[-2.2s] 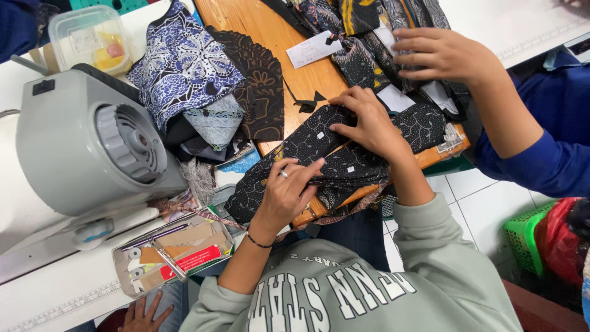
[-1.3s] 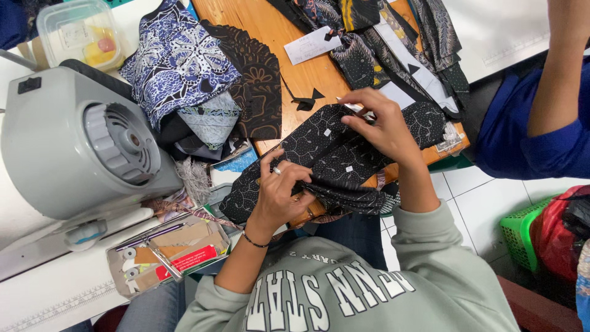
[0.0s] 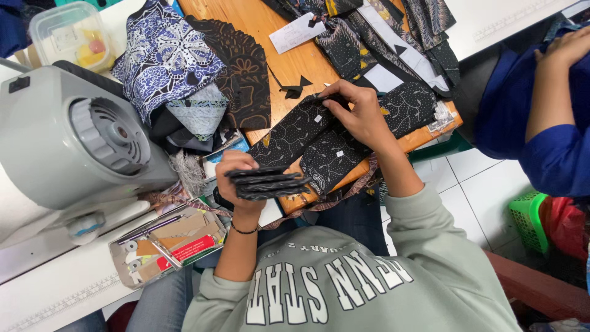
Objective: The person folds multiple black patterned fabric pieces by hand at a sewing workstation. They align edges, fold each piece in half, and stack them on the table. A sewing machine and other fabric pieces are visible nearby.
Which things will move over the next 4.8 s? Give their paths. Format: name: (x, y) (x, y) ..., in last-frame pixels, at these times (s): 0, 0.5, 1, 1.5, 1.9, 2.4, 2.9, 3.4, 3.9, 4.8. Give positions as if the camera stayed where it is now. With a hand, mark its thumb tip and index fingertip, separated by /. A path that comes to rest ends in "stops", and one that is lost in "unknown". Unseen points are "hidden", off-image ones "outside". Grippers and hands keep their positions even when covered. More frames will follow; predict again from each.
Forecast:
stack of black vine-patterned fabric strips: (263, 180) (219, 186) (333, 143) (320, 105) (303, 71) stops
left hand: (259, 165)/(247, 166) (208, 199)/(204, 177) (310, 135)/(302, 112) (276, 137)/(264, 106) (260, 92)/(255, 64) (294, 133)/(284, 99) (279, 134)/(276, 138) (288, 143)/(274, 147) (262, 130)/(272, 123) (270, 121)/(275, 130)
right hand: (325, 102)/(325, 94) (326, 99)/(322, 88) (326, 130)/(324, 95) (368, 55)/(391, 8) (347, 40)/(361, 3) (324, 101)/(317, 70) (331, 94)/(324, 89) (320, 117)/(321, 103) (318, 115)/(315, 92) (314, 90)/(307, 83)

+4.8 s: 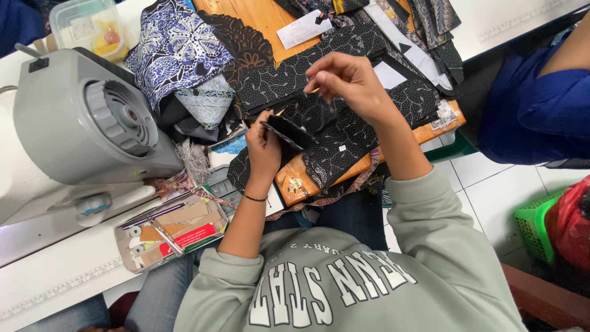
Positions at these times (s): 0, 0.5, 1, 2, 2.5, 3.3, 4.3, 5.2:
stack of black vine-patterned fabric strips: (295, 129) (291, 131) (295, 121) (290, 120) (303, 122) (294, 118) (274, 128) (320, 123)
left hand: (276, 114)/(280, 123) (278, 122)/(277, 118) (262, 127)/(256, 101) (260, 125)/(260, 104) (269, 116)/(276, 120) (259, 121)/(267, 111) (248, 124)/(237, 113) (283, 108)/(283, 99)
right hand: (317, 83)/(312, 76) (320, 107)/(324, 87) (321, 96)/(316, 76) (326, 118)/(321, 89) (307, 88)/(300, 91) (330, 111)/(327, 87) (320, 109)/(327, 91) (343, 82)/(333, 77)

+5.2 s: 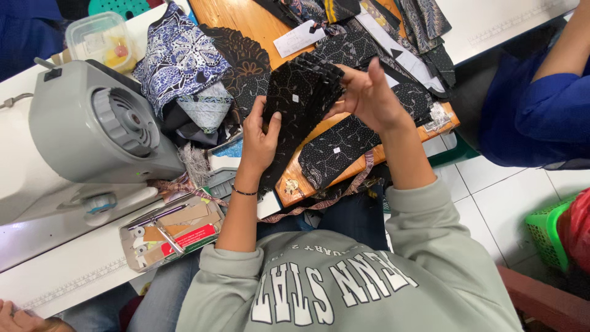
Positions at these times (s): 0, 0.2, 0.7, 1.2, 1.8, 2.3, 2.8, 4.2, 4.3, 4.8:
stack of black vine-patterned fabric strips: (339, 52) (339, 52) (339, 52) (339, 52) (339, 52) (339, 52) (339, 52) (111, 63) (86, 87) (180, 150)
stack of black vine-patterned fabric strips: (295, 115) (315, 107) (309, 124) (303, 120) (298, 120) (295, 119) (281, 138) (292, 152) stops
stack of black vine-patterned fabric strips: (361, 135) (361, 135) (361, 135) (361, 135) (361, 135) (362, 135) (328, 174) stops
left hand: (279, 112)/(279, 104) (292, 125)/(295, 104) (261, 159)/(255, 137) (268, 157)/(258, 134) (270, 152)/(254, 131) (264, 144)/(262, 131) (264, 153)/(254, 131) (58, 69)/outside (14, 86)/(41, 4) (52, 162)/(63, 105)
right hand: (333, 85)/(325, 81) (320, 107)/(321, 89) (357, 115)/(357, 101) (342, 113)/(340, 99) (349, 105)/(343, 96) (317, 144)/(329, 139) (286, 110)/(288, 102) (346, 87)/(362, 44) (432, 102)/(449, 87) (351, 220)/(364, 199)

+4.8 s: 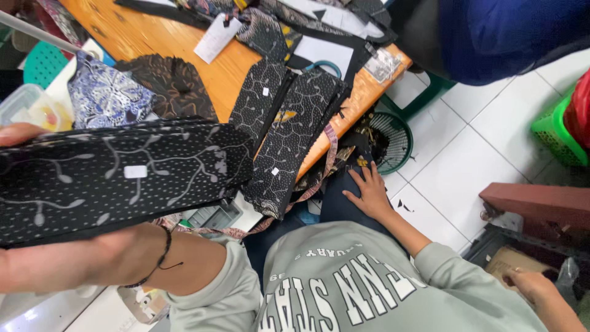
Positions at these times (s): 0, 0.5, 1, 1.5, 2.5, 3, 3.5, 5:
stack of black vine-patterned fabric strips: (97, 180) (50, 181) outside (72, 37) (131, 54) (141, 50) (161, 55) (146, 38)
left hand: outside outside outside (70, 43)/(55, 22) (99, 30)/(85, 11) (112, 32)/(104, 13) (95, 35)/(120, 13) (116, 30)/(111, 15)
right hand: (346, 194)/(351, 169) (399, 149)/(400, 141) (256, 76)/(250, 55) (143, 59)/(139, 34) (145, 57)/(143, 52) (146, 54)/(136, 33) (171, 22)/outside (153, 26)/outside

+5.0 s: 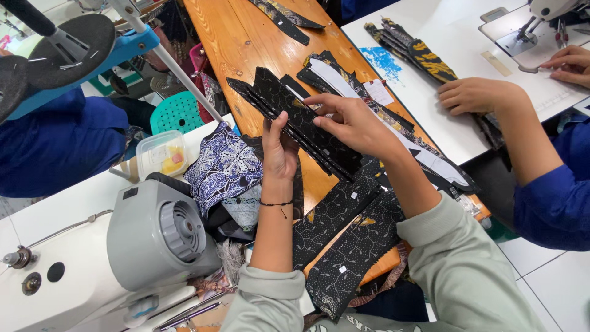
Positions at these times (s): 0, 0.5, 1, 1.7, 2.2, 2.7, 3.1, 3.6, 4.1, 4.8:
stack of black vine-patterned fabric strips: (300, 124) (299, 125) (301, 122) (297, 128) (237, 147) (328, 189) (314, 207) (309, 208) (312, 210) (307, 213)
left hand: (282, 115)/(279, 103) (285, 116)/(279, 105) (289, 127)/(281, 109) (274, 117)/(281, 105) (265, 144)/(262, 127) (280, 229)/(265, 201) (276, 244)/(266, 219) (274, 250)/(267, 230) (303, 254)/(280, 217) (280, 236)/(275, 221)
right hand: (315, 122)/(307, 102) (312, 123)/(300, 96) (324, 118)/(311, 91) (326, 137)/(299, 103) (323, 158)/(324, 121) (383, 150)/(374, 132) (353, 170)/(339, 155) (345, 169)/(336, 157) (351, 178)/(346, 172) (337, 172)/(333, 157)

